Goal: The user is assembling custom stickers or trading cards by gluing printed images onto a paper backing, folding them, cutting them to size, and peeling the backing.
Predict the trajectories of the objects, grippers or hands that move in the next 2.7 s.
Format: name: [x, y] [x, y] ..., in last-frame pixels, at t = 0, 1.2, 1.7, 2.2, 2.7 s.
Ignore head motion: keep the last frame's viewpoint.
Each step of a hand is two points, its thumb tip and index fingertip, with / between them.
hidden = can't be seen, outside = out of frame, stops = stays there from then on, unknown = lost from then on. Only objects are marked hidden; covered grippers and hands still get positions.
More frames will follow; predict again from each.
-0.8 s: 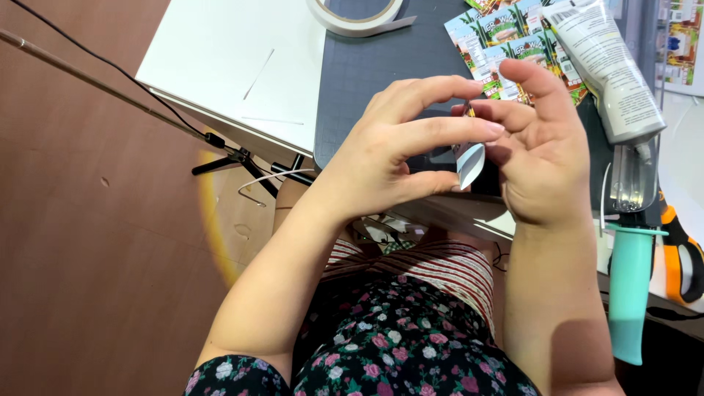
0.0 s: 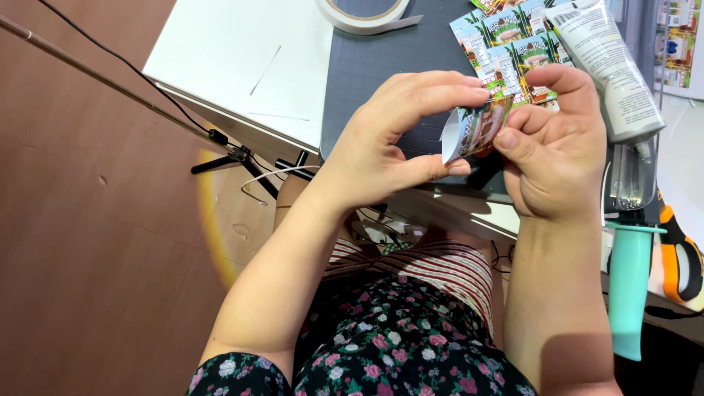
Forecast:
small folded printed paper packet: [476, 130] [458, 90] hidden hidden hidden
left hand: [471, 169]/[479, 98] [455, 128]/[454, 57] outside outside [518, 74]/[502, 38]
right hand: [498, 132]/[535, 77] [508, 117]/[521, 80] [500, 123]/[502, 115] [533, 146]/[520, 153] [551, 117]/[526, 145]

